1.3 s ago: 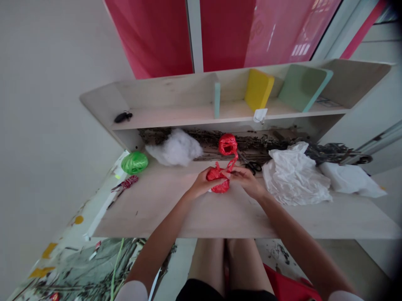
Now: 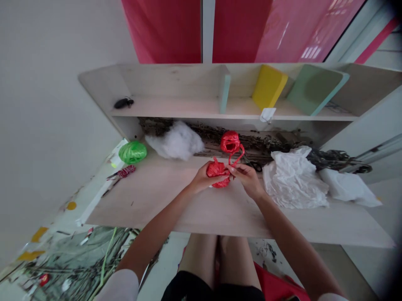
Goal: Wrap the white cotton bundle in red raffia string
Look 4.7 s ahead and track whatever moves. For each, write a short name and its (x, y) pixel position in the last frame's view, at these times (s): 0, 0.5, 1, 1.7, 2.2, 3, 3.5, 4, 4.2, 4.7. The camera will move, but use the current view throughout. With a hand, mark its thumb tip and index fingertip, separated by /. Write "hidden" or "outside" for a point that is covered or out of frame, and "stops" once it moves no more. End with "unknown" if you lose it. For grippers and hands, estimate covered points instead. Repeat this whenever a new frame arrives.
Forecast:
left hand: (226, 178)/(220, 167) (226, 179)/(220, 168) (227, 178)/(220, 168) (225, 177)/(220, 167) (226, 178)/(220, 168) (225, 178)/(221, 168) (226, 180)/(222, 169) (227, 189)/(223, 171) stops

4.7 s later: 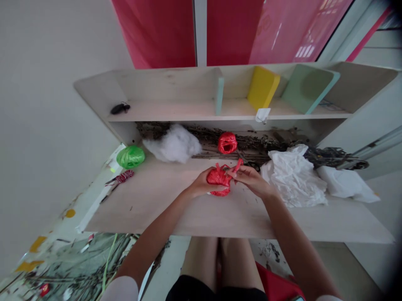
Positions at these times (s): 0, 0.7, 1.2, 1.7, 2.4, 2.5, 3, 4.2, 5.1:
cotton bundle wrapped in red raffia: (219, 181) (219, 181) (220, 185) (219, 185) (221, 192) (222, 194) (221, 192) (216, 176) (208, 168)
left hand: (225, 188)/(223, 172) (225, 192)/(222, 176) (225, 199)/(226, 180) (224, 199)/(226, 179) (227, 202)/(228, 189) (228, 204)/(230, 191) (227, 201)/(228, 188) (224, 183)/(219, 169) (204, 158)/(207, 156)
right hand: (232, 175)/(228, 174) (235, 166)/(236, 171) (238, 163)/(238, 167) (232, 165)/(233, 167) (242, 159)/(244, 165) (238, 159)/(241, 166) (241, 159)/(243, 164) (222, 175)/(224, 174) (223, 169)/(216, 175)

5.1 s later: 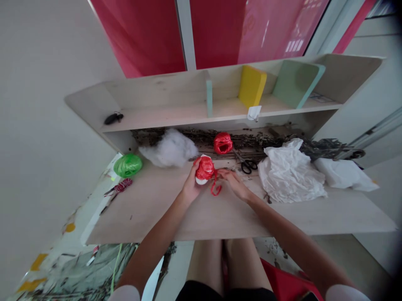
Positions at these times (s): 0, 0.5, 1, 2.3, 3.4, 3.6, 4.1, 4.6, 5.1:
cotton bundle wrapped in red raffia: (205, 170) (203, 171) (201, 169) (207, 170) (196, 167) (195, 166) (187, 164) (172, 160) (179, 160)
left hand: (200, 161)/(204, 158) (198, 161)/(210, 163) (195, 160)/(205, 161) (198, 160)/(213, 164) (189, 157)/(195, 153) (186, 156)/(193, 153) (178, 156)/(187, 152) (159, 155)/(173, 150) (167, 153)/(179, 151)
right hand: (220, 170)/(214, 177) (215, 177)/(214, 177) (213, 185)/(209, 181) (213, 181)/(212, 185) (219, 182)/(213, 186) (218, 183)/(213, 187) (219, 183)/(215, 187) (220, 180)/(215, 183) (224, 169)/(217, 166)

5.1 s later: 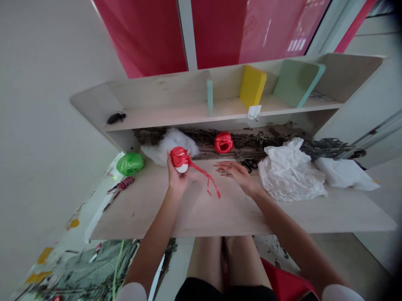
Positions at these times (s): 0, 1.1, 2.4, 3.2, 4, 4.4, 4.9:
cotton bundle wrapped in red raffia: (180, 159) (202, 166) (202, 164) (211, 165) (207, 165) (205, 163) (212, 164)
left hand: (168, 152)/(180, 150) (200, 161)/(196, 161) (201, 160)/(193, 159) (197, 162)/(205, 163) (211, 168)/(204, 157) (213, 169)/(202, 155) (218, 173)/(210, 154)
right hand: (224, 167)/(217, 165) (210, 181)/(213, 191) (212, 180)/(213, 188) (217, 177)/(215, 180) (219, 175)/(220, 181) (218, 173)/(221, 182) (218, 172)/(221, 180)

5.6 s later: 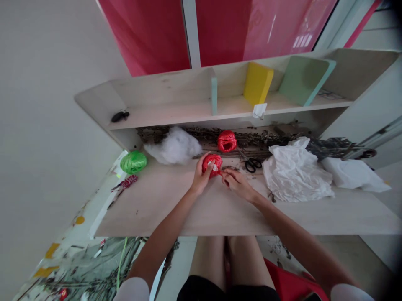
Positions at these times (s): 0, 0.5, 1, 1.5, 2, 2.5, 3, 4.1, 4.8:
cotton bundle wrapped in red raffia: (212, 165) (217, 168) (218, 168) (216, 168) (215, 169) (216, 168) (217, 168) (217, 169) (220, 174)
left hand: (214, 163)/(211, 155) (218, 168)/(221, 160) (229, 180)/(222, 164) (217, 166)/(214, 155) (216, 167)/(213, 159) (219, 168)/(213, 158) (217, 169)/(213, 158) (214, 168)/(214, 160) (220, 172)/(209, 152)
right hand: (221, 173)/(226, 183) (222, 169)/(225, 179) (235, 162)/(226, 179) (226, 167)/(231, 173) (222, 176)/(224, 176) (225, 178)/(225, 178) (222, 180)/(224, 181) (219, 173)/(218, 166) (216, 186)/(218, 164)

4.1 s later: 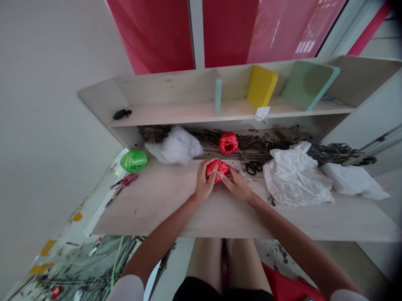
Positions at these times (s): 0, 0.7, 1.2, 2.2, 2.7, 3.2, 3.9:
cotton bundle wrapped in red raffia: (217, 171) (220, 175) (220, 177) (219, 176) (231, 167) (231, 165) (225, 168)
left hand: (215, 169)/(215, 161) (220, 173)/(210, 153) (224, 176)/(212, 157) (201, 160)/(214, 161) (229, 185)/(228, 176) (229, 179)/(227, 183) (226, 173)/(219, 180)
right hand: (219, 174)/(218, 167) (216, 188)/(218, 165) (216, 187)/(219, 166) (214, 181)/(217, 168) (230, 165)/(234, 158) (230, 165)/(234, 157) (230, 165)/(228, 159)

